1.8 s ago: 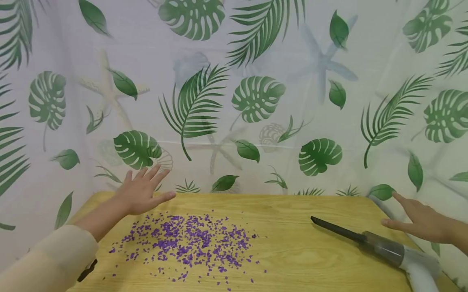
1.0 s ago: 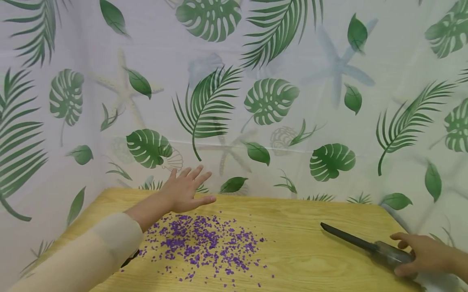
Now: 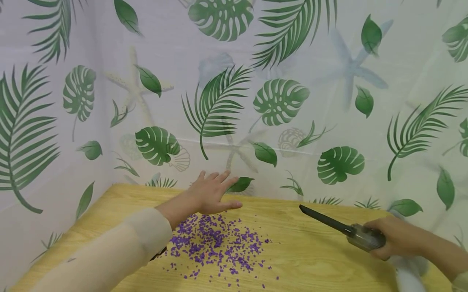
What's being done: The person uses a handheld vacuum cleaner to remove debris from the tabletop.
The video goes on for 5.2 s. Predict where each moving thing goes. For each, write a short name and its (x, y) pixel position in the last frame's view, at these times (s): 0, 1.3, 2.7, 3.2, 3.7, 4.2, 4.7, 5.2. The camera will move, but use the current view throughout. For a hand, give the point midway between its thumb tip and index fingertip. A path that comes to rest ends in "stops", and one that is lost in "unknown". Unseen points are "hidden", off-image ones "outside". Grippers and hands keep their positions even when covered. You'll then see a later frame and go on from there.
white handheld vacuum cleaner with black nozzle: (369, 238) (307, 224) (285, 206) (283, 201) (280, 199) (277, 197) (281, 198) (306, 192)
left hand: (248, 187) (284, 205) (276, 209) (274, 204) (272, 203) (270, 200) (273, 202) (273, 195)
right hand: (362, 234) (303, 221) (306, 197) (307, 215) (306, 213) (302, 211) (301, 207) (324, 200)

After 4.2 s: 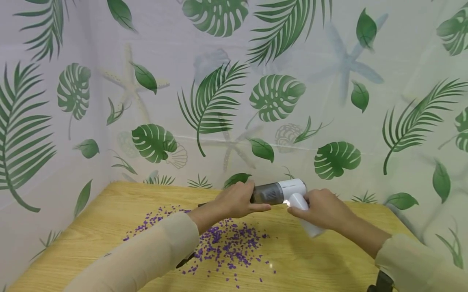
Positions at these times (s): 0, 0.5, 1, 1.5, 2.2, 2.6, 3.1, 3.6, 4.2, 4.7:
white handheld vacuum cleaner with black nozzle: (273, 193) (278, 194) (301, 188) (322, 190) (319, 196) (321, 200) (321, 203) (319, 211) (314, 215) (311, 225)
left hand: (267, 196) (270, 198) (270, 191) (274, 202) (273, 212) (274, 218) (275, 225) unknown
right hand: (298, 206) (298, 203) (321, 195) (341, 196) (337, 199) (339, 202) (339, 204) (338, 207) (334, 213) (332, 219)

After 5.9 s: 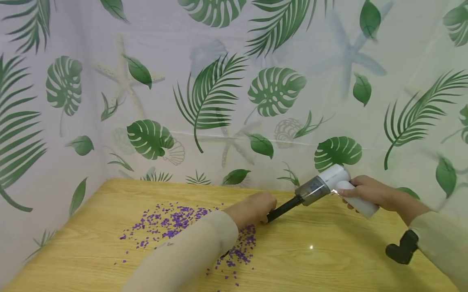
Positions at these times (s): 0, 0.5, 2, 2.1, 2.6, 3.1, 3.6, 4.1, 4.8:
white handheld vacuum cleaner with black nozzle: (317, 188) (304, 177) (298, 182) (297, 184) (298, 187) (300, 190) (301, 193) stops
left hand: (271, 211) (266, 197) (259, 211) (259, 213) (259, 215) (260, 218) (261, 222) stops
right hand: (337, 189) (327, 179) (318, 182) (318, 183) (319, 186) (320, 190) (322, 193) (323, 196) (324, 198)

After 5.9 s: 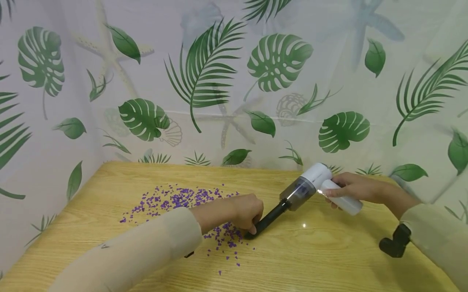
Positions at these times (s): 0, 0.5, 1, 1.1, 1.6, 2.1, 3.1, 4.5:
white handheld vacuum cleaner with black nozzle: (302, 190) (302, 194) (303, 189) (305, 186) (304, 174) (300, 165) (292, 168) (292, 176)
left hand: (259, 223) (258, 228) (256, 221) (257, 217) (256, 200) (253, 181) (247, 189) (247, 203)
right hand: (326, 190) (325, 193) (327, 189) (328, 186) (328, 178) (321, 171) (313, 170) (314, 177)

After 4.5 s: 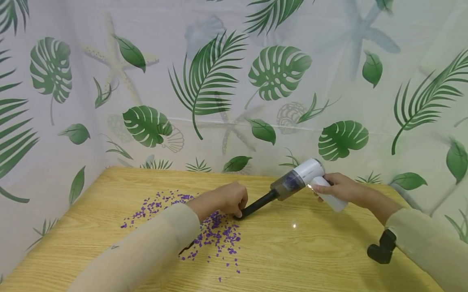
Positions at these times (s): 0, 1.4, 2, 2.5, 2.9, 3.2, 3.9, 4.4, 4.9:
white handheld vacuum cleaner with black nozzle: (292, 182) (289, 190) (288, 194) (287, 199) (286, 205) (286, 209) (280, 205) (281, 167) (277, 167)
left hand: (247, 209) (244, 219) (244, 223) (243, 232) (240, 243) (240, 249) (237, 239) (241, 182) (240, 182)
right hand: (314, 184) (312, 190) (311, 193) (311, 198) (310, 203) (311, 206) (306, 200) (305, 172) (300, 172)

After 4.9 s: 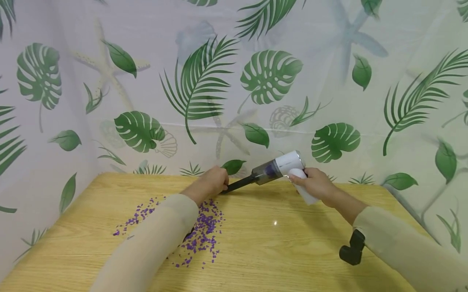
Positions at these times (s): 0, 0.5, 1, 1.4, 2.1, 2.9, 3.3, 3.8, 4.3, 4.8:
white handheld vacuum cleaner with black nozzle: (271, 170) (273, 173) (272, 175) (273, 176) (273, 180) (274, 183) (273, 185) (273, 187) (274, 189) (273, 191)
left hand: (235, 185) (234, 188) (233, 191) (233, 193) (232, 197) (232, 202) (232, 205) (232, 207) (232, 210) (232, 213)
right hand: (294, 175) (295, 177) (295, 179) (296, 180) (297, 183) (297, 186) (297, 188) (297, 189) stops

